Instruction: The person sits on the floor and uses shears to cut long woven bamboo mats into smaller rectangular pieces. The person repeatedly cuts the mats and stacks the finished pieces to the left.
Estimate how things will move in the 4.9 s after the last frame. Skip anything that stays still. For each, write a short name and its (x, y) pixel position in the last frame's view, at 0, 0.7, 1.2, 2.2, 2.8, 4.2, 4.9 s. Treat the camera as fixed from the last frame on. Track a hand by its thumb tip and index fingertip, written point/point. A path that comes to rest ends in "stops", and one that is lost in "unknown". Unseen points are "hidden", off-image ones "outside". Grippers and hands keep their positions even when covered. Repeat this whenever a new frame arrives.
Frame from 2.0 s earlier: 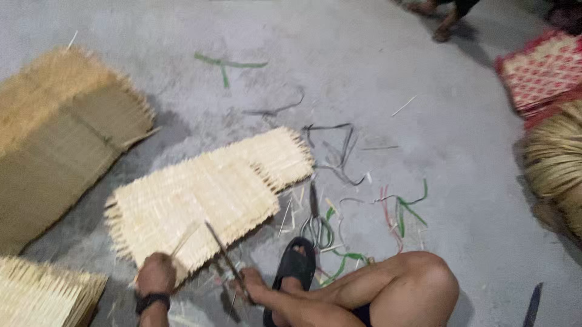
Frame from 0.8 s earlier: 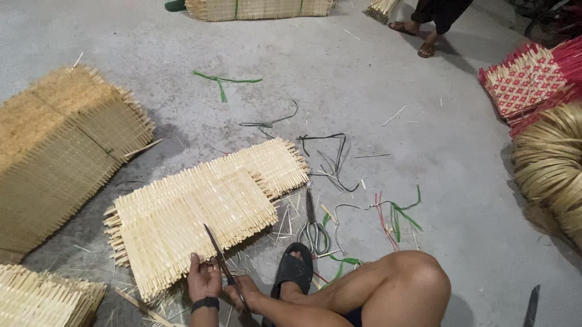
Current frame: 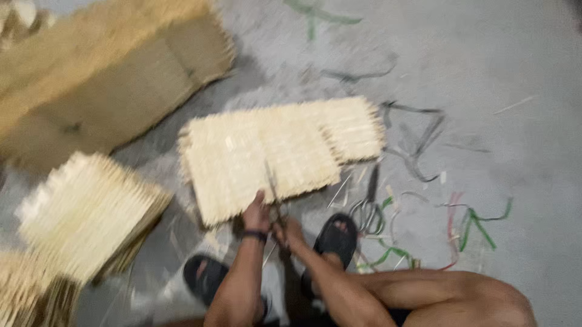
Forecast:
large black shears: (277, 207) (273, 204) (272, 198) (274, 197) (275, 192) (270, 186) (263, 238)
short woven bamboo mat: (264, 168) (264, 173) (265, 173) (270, 175) (252, 184) (233, 196) (276, 175)
left hand: (261, 191)/(261, 193) (259, 200)/(258, 203) (258, 203)/(252, 205) (253, 204)/(256, 202) (255, 206)/(257, 205) (250, 210)/(252, 210) (293, 208)/(287, 204)
right hand: (274, 223)/(276, 230) (274, 223)/(281, 232) (273, 218)/(277, 221) (279, 222)/(279, 229) (276, 212)/(278, 215) (272, 202)/(274, 205) (308, 180)/(304, 179)

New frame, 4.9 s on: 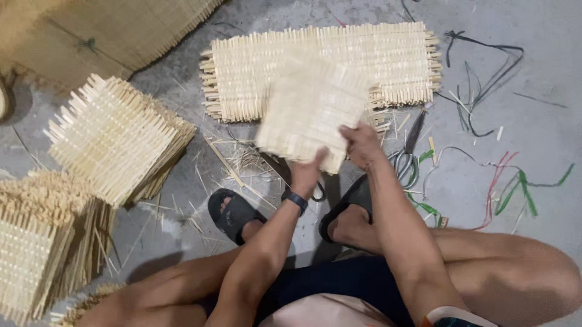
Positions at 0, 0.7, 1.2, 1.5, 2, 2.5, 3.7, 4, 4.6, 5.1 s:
large black shears: (286, 171) (286, 171) (286, 171) (286, 171) (286, 171) (286, 171) (300, 178) (298, 170) stops
short woven bamboo mat: (311, 111) (330, 115) (322, 112) (306, 113) (86, 95) (92, 150) (155, 111) stops
square woven bamboo piece: (332, 114) (339, 123) (327, 117) (310, 104) (136, 68) (128, 127) hidden hidden hidden hidden
left hand: (326, 150)/(318, 144) (313, 133)/(299, 127) (297, 128)/(291, 115) (280, 126)/(270, 111) (155, 128)/(157, 111) (140, 151)/(146, 145) (184, 146)/(172, 148) (225, 153)/(206, 139) (251, 132)/(253, 128) (257, 106)/(250, 107)
right hand: (347, 121)/(342, 120) (358, 121)/(361, 117) (356, 117)/(363, 105) (344, 112)/(359, 98) (349, 100)/(349, 103) (325, 152)/(327, 157) (313, 198)/(314, 188) (325, 166)/(327, 161) (335, 176)/(333, 175) (329, 177)/(334, 180)

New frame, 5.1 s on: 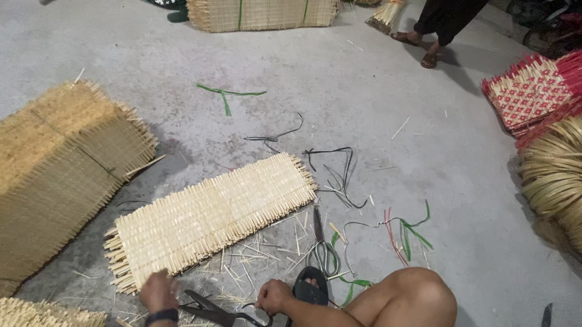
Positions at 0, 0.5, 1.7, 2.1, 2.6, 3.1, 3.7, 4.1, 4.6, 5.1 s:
large black shears: (218, 313) (218, 313) (218, 313) (218, 313) (218, 313) (218, 313) (217, 308) (221, 312) (233, 285) (237, 296)
bamboo measuring stick: outside outside outside outside outside outside outside outside (147, 321) (175, 308)
long woven bamboo mats: (211, 221) (213, 216) (214, 217) (211, 221) (206, 215) (217, 226) (224, 231) stops
left hand: (164, 271)/(157, 274) (153, 265)/(132, 280) (154, 267)/(124, 289) (139, 266)/(130, 280) (145, 260)/(136, 261) (159, 280)/(157, 277) (164, 284)/(155, 289) (161, 323)/outside outside (178, 303)/(182, 303)
right hand: (257, 306)/(263, 306) (257, 302)/(263, 301) (259, 303)/(266, 303) (261, 306)/(266, 304) (256, 275)/(261, 280) (252, 224)/(252, 226) outside/(236, 313) outside/(243, 305) (259, 293)/(256, 272) (263, 303)/(262, 292)

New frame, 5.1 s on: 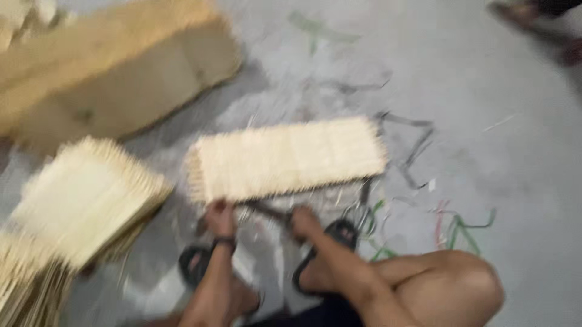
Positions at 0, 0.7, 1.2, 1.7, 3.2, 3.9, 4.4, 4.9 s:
large black shears: (275, 215) (311, 210) (279, 219) stops
bamboo measuring stick: (224, 206) (262, 205) (262, 201) (286, 175) (315, 195) (308, 196) (256, 167) (195, 192)
long woven bamboo mats: (286, 161) (286, 161) (286, 161) (280, 148) (284, 156) (285, 154) (272, 156) (278, 158)
left hand: (227, 201)/(229, 203) (258, 206)/(258, 203) (265, 199)/(265, 195) (213, 194)/(200, 200) (212, 199)/(202, 205) (216, 196)/(208, 200) (217, 193)/(213, 191) (225, 193)/(227, 192)
right hand: (296, 230)/(297, 220) (334, 215)/(332, 201) (285, 199)/(284, 193) (299, 191)/(297, 191) (303, 175)/(303, 178) (300, 176)/(300, 180) (279, 182)/(277, 183) (231, 187)/(230, 185)

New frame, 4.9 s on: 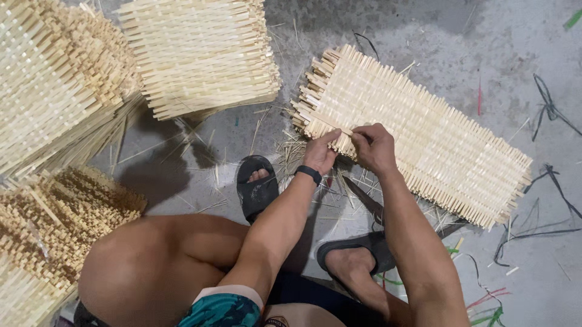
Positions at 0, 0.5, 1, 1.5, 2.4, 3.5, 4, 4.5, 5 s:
large black shears: (368, 202) (368, 202) (380, 215) (392, 242) (364, 177) (363, 166) (365, 157) (368, 153) (372, 150)
bamboo measuring stick: (332, 124) (343, 138) (346, 138) (357, 137) (341, 133) (328, 126) stops
long woven bamboo mats: (412, 136) (414, 142) (418, 146) (429, 153) (428, 152) (425, 147) stops
left hand: (337, 132)/(337, 130) (341, 131)/(336, 130) (339, 131)/(334, 130) (343, 129)/(340, 125) (335, 127)/(331, 124) (350, 139)/(346, 137) (348, 141)/(344, 139) (354, 144)/(346, 138) (353, 142)/(347, 138)
right hand: (354, 137)/(355, 133) (371, 159)/(375, 160) (385, 234)/(398, 227) (378, 241)/(377, 243) (344, 189)/(339, 200) (344, 178)/(338, 184) (346, 175)/(342, 181) (352, 171)/(345, 176) (352, 164)/(350, 165)

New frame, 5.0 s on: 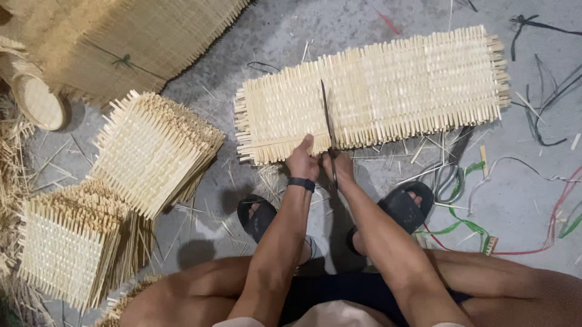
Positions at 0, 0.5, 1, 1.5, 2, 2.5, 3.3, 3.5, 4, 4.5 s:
large black shears: (330, 132) (333, 128) (338, 141) (328, 117) (328, 126) (323, 111) (298, 151) stops
bamboo measuring stick: (282, 141) (285, 142) (281, 144) (283, 145) (282, 146) (284, 151) (210, 113) (229, 116) (233, 114) (165, 146)
long woven bamboo mats: (373, 94) (378, 87) (362, 95) (381, 95) (381, 98) (404, 88) stops
square woven bamboo piece: hidden hidden hidden hidden hidden (283, 125) (222, 67) (233, 70) (176, 128) (147, 163)
left hand: (309, 138)/(304, 138) (310, 142)/(309, 140) (308, 138)/(305, 139) (309, 141)/(307, 137) (304, 142)/(303, 138) (304, 144)/(305, 141) (258, 127)/(251, 124) (254, 137)/(249, 135) (159, 209)/(150, 201) (66, 238)/(12, 249)
right hand: (325, 154)/(328, 155) (337, 156)/(332, 162) (336, 158)/(335, 174) (327, 149)/(330, 148) (326, 144)/(329, 147) (329, 138)/(326, 136) (314, 147)/(323, 150) (288, 136)/(294, 122) (236, 149)/(238, 150) (176, 185)/(181, 178)

